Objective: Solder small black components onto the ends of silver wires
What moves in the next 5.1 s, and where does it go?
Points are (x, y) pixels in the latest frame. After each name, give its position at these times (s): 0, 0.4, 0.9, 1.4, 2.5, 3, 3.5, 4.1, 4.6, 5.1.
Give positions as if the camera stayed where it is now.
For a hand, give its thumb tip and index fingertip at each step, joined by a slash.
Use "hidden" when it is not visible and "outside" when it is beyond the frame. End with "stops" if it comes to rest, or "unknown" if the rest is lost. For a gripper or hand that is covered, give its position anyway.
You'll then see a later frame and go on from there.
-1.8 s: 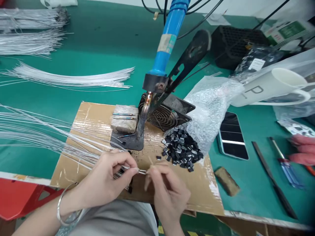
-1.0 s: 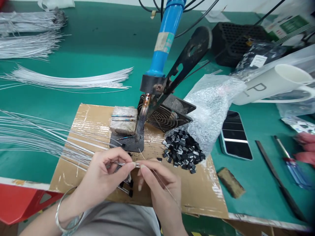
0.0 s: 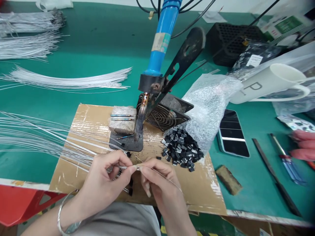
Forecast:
right hand: (143, 167)/(140, 175) (142, 165)/(139, 174) (142, 164)/(139, 171) (143, 165)/(138, 170) (145, 164)/(137, 165) (139, 165)/(135, 168) (140, 166)/(139, 172) (143, 169)/(142, 177) (143, 168)/(140, 173) (144, 169)/(140, 174)

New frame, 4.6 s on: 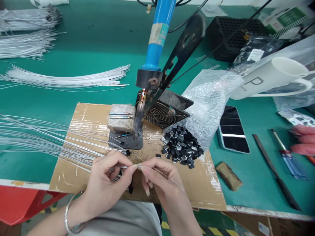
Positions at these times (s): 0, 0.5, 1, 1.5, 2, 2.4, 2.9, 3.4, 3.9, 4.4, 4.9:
small bunch of silver wires: (68, 140) (68, 140) (69, 141) (69, 142) (69, 143) (68, 144) (69, 143) (70, 142) (70, 142) (69, 136) (64, 133)
strand of solder wire: (160, 172) (160, 172) (159, 172) (158, 173) (180, 169) (176, 176) (174, 174) (164, 175) (164, 176) (162, 173) (162, 175)
small black component: (158, 155) (158, 155) (158, 155) (158, 155) (158, 155) (159, 156) (149, 157) (139, 159) (140, 159) (139, 154) (137, 147)
left hand: (131, 165)/(131, 173) (131, 164)/(131, 174) (132, 162)/(132, 171) (132, 161)/(132, 170) (130, 158)/(131, 161) (130, 157)/(130, 162) (132, 156)/(132, 161) (134, 159)/(136, 164) (134, 158)/(135, 165) (133, 151)/(133, 157) (130, 146)/(130, 150)
right hand: (143, 166)/(140, 172) (143, 167)/(139, 172) (144, 165)/(140, 169) (143, 164)/(137, 165) (164, 159)/(162, 154) (161, 159)/(162, 156) (151, 154)/(149, 157) (140, 156)/(139, 157) (140, 156)/(139, 157) (159, 157)/(151, 155) (149, 157)/(151, 171)

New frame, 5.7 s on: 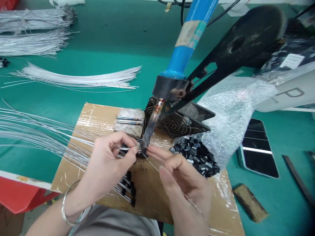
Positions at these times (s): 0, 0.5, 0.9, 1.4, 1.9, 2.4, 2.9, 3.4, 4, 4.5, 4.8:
right hand: (160, 161)/(162, 179) (160, 160)/(161, 180) (159, 160)/(160, 179) (158, 163)/(159, 179) (159, 160)/(160, 178) (158, 160)/(160, 178) (156, 165)/(158, 180) (154, 164)/(158, 179) stops

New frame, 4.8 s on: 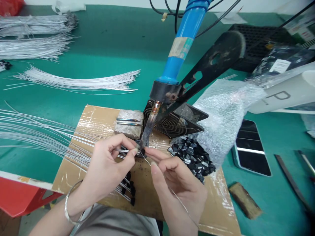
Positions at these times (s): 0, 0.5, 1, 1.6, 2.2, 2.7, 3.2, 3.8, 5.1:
small bunch of silver wires: (69, 135) (68, 135) (68, 136) (68, 135) (68, 136) (62, 132) (62, 132) (62, 132) hidden
small bunch of silver wires: hidden hidden hidden hidden hidden hidden hidden (77, 91) (66, 157)
strand of solder wire: (166, 183) (166, 184) (164, 182) (164, 182) (164, 183) (221, 194) (224, 193) (223, 191) (157, 213)
small black component: (143, 151) (142, 152) (142, 152) (142, 152) (141, 153) (131, 161) stops
left hand: (134, 150)/(135, 155) (133, 151)/(135, 156) (133, 150)/(135, 156) (133, 150)/(136, 156) (133, 150)/(135, 156) (109, 142)/(113, 140) (99, 91)/(102, 92) (95, 94)/(98, 93) (77, 158)/(74, 168)
right hand: (154, 161)/(156, 177) (154, 161)/(155, 177) (152, 161)/(154, 175) (152, 161)/(154, 175) (151, 162)/(152, 176) (201, 166)/(205, 173) (204, 163)/(206, 169) (203, 161)/(205, 167) (141, 200)/(137, 198)

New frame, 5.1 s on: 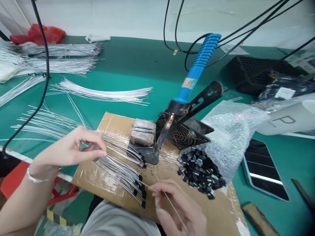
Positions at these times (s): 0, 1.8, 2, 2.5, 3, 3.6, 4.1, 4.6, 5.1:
small bunch of silver wires: (98, 149) (84, 144) (86, 143) (91, 141) (93, 141) stops
strand of solder wire: (172, 205) (158, 199) (162, 198) (173, 196) (173, 194) (173, 193) stops
left hand: (105, 152)/(103, 159) (133, 188)/(139, 194) (140, 180)/(136, 190) (143, 175)/(139, 182) (144, 173)/(142, 182) (144, 173)/(142, 183) (145, 172)/(144, 181) stops
right hand: (158, 194)/(154, 192) (141, 186)/(142, 200) (163, 179)/(146, 189) (152, 178)/(146, 175) (151, 177)/(147, 180) (153, 177)/(149, 182) (154, 177)/(150, 182) (156, 174)/(150, 178) (156, 174)/(150, 180)

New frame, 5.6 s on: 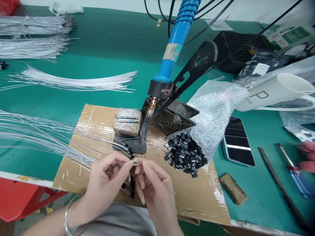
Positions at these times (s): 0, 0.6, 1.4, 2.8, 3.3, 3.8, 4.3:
small bunch of silver wires: (66, 144) (68, 146) (68, 145) (73, 149) stops
strand of solder wire: (160, 180) (160, 183) (162, 179) (191, 192) (183, 185) (167, 190) (170, 185)
small black component: hidden hidden hidden (168, 157) (165, 159) (143, 171) (145, 168)
left hand: (130, 161)/(131, 171) (130, 164)/(131, 172) (131, 168)/(131, 177) (131, 161)/(132, 164) (130, 162)/(132, 166) (132, 164)/(133, 168) (131, 163)/(132, 168)
right hand: (144, 164)/(135, 163) (138, 168)/(134, 168) (140, 171)/(138, 176) (168, 158)/(171, 157) (166, 161)/(167, 159) (144, 172)/(139, 161) (148, 167)/(145, 165)

